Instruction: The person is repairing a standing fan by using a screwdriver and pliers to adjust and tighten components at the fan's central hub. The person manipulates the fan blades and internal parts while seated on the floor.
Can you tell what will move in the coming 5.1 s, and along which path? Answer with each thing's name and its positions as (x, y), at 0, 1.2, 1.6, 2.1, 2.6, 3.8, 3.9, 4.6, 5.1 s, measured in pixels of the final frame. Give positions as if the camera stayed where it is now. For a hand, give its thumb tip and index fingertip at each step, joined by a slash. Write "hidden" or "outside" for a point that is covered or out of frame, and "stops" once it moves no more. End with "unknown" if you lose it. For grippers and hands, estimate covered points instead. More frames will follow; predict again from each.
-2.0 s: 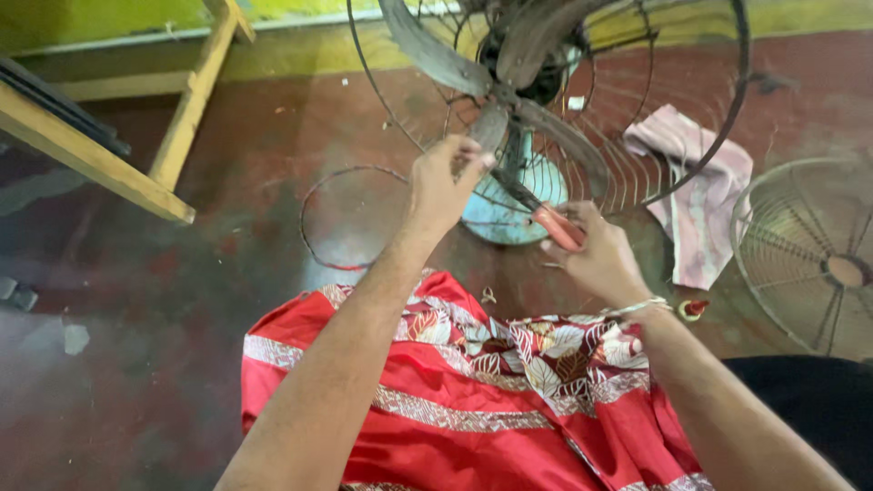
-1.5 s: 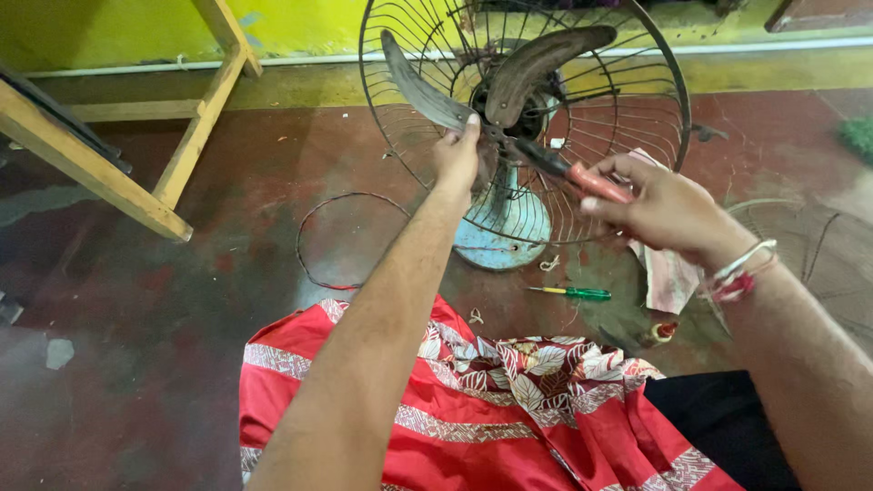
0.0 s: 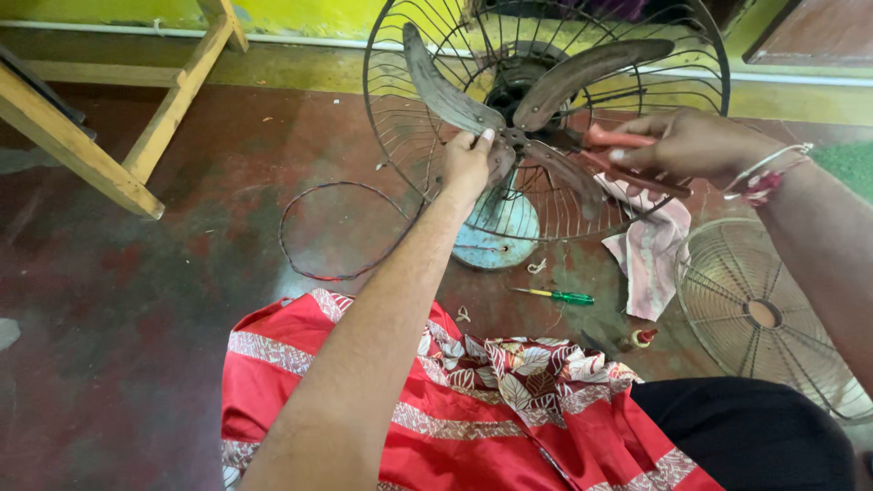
orange-handled pliers: (595, 145) (580, 155) (576, 165) (570, 166) (573, 162) (572, 172) (574, 169) (571, 171) (578, 173)
left hand: (491, 132)/(495, 134) (486, 122)/(487, 118) (482, 125)/(488, 123) (483, 126)/(485, 123) (483, 125)/(488, 122) (482, 129)/(481, 134) (479, 129)/(481, 132) (481, 114)/(491, 131) (478, 115)/(493, 127)
right hand: (611, 163)/(596, 141) (617, 183)/(616, 166) (598, 194)/(600, 172) (585, 201)/(592, 189) (586, 193)/(595, 175) (585, 201)/(582, 209) (588, 196)/(588, 201) (590, 203)/(587, 215) (596, 209)/(596, 220)

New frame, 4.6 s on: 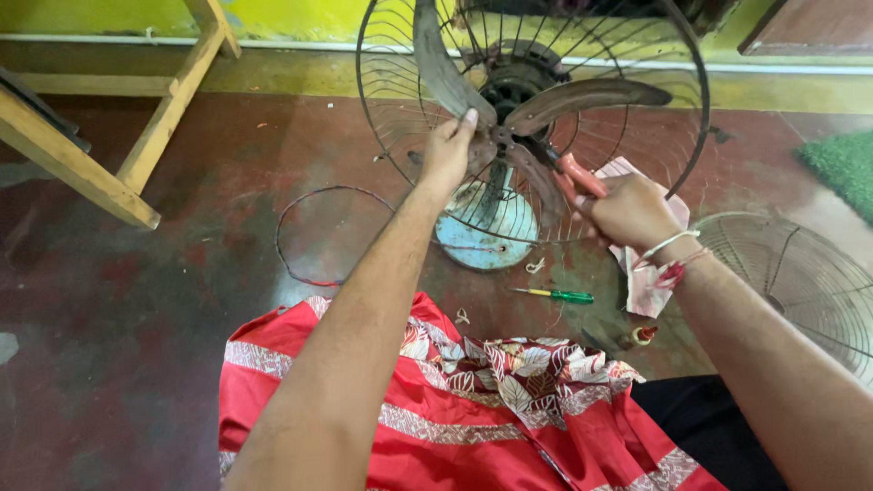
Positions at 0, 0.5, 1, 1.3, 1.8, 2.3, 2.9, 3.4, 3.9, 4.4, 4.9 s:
orange-handled pliers: (565, 168) (573, 170) (577, 166) (569, 167) (546, 213) (517, 208) (519, 209) (519, 207) (500, 213) stops
left hand: (473, 113)/(484, 130) (471, 114)/(487, 126) (461, 113)/(478, 129) (461, 113)/(474, 131) (454, 121)/(467, 143) (483, 151)/(468, 106) (459, 142)/(465, 109) (458, 141)/(468, 108) stops
right hand: (585, 200)/(583, 211) (591, 205)/(592, 217) (596, 200)/(599, 207) (575, 202)/(579, 199) (550, 240)/(560, 231) (517, 228)/(507, 229) (515, 230)/(506, 229) (514, 225)/(509, 224) (497, 233)/(485, 238) (491, 234)/(481, 239) (496, 235)/(489, 243)

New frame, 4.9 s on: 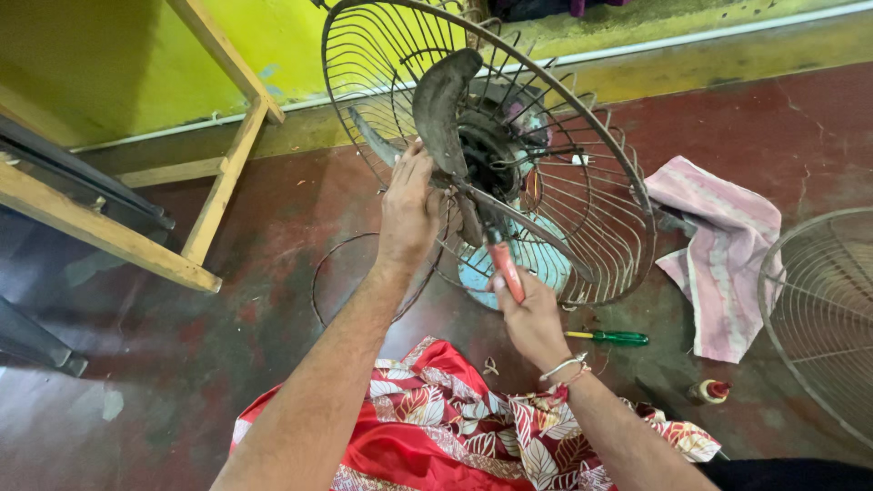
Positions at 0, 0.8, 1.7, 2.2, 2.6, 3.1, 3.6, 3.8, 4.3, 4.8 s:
orange-handled pliers: (501, 255) (539, 220) (504, 198) (501, 194) (504, 189) (510, 198) (508, 186) (506, 189) stops
left hand: (432, 192)/(436, 152) (432, 189)/(432, 162) (436, 193)/(434, 164) (427, 187)/(431, 163) (427, 185)/(431, 169) stops
right hand: (498, 281)/(493, 290) (554, 249)/(572, 232) (510, 216)/(534, 219) (513, 208)/(531, 219) (497, 192)/(540, 213) (500, 201)/(554, 229) (506, 195)/(540, 210) (495, 198)/(524, 206) (512, 201)/(545, 210) (525, 206)/(546, 209)

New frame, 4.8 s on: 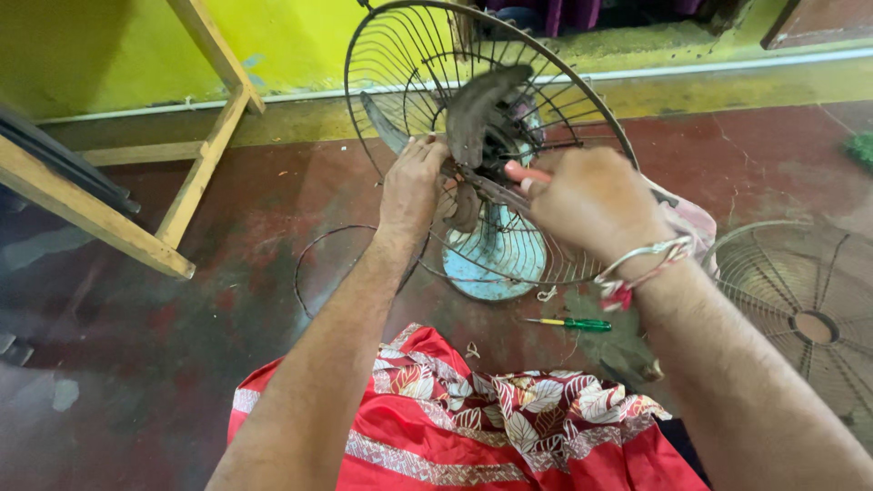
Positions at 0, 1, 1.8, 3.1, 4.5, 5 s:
orange-handled pliers: (517, 172) (522, 174) (525, 154) (559, 157) (544, 147) (545, 148)
standing fan with metal blades and blue base: (487, 150) (489, 149) (490, 154) (498, 131) (489, 151) (494, 149)
left hand: (438, 166)/(444, 153) (442, 173)/(444, 144) (442, 165)/(447, 156) (524, 179)/(525, 136) (463, 148)/(450, 154) (464, 149)/(450, 151)
right hand: (531, 183)/(546, 188) (537, 185)/(554, 198) (532, 172)/(552, 178) (590, 156)/(571, 125) (542, 138)/(549, 124) (546, 138)/(559, 119)

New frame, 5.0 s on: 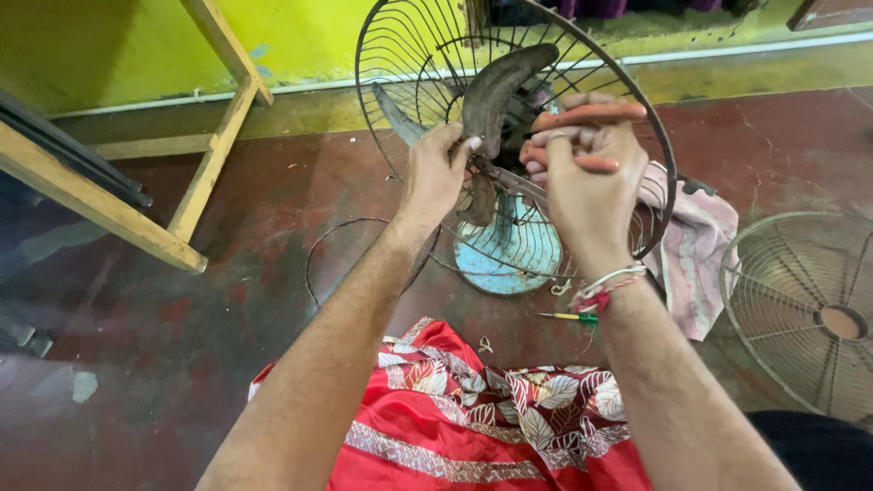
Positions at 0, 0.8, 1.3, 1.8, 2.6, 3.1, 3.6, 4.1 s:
orange-handled pliers: (559, 138) (560, 144) (563, 145) (553, 149) (566, 146) (577, 147) (571, 144) (565, 149)
right hand: (560, 128)/(574, 107) (561, 135)/(574, 114) (568, 134)/(579, 115) (561, 141)/(570, 119) (570, 139)/(584, 118) (581, 139)/(592, 117) (569, 137)/(584, 113) (563, 137)/(571, 120)

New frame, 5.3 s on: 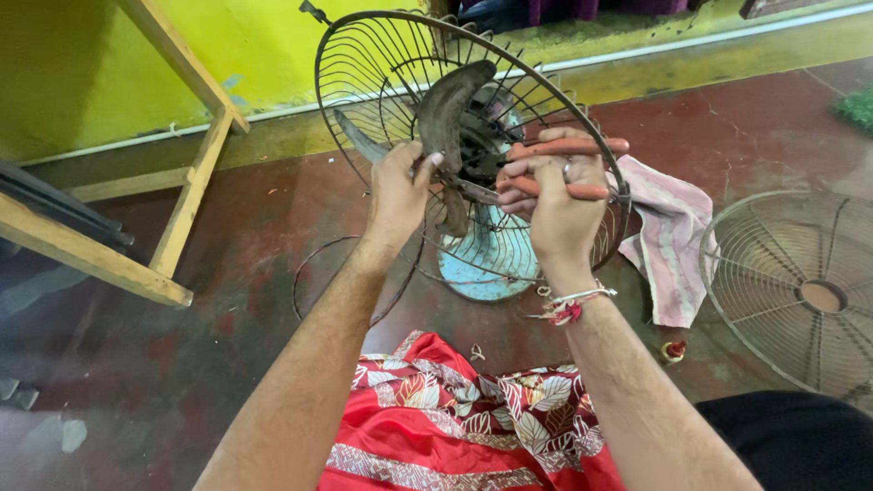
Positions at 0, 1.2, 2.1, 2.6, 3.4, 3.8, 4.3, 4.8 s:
right hand: (540, 158)/(551, 135) (534, 161)/(548, 138) (527, 155)/(539, 131) (528, 149)/(532, 124) (536, 151)/(542, 125) (540, 149)/(543, 128) (534, 147)/(534, 128) (533, 143)/(534, 122)

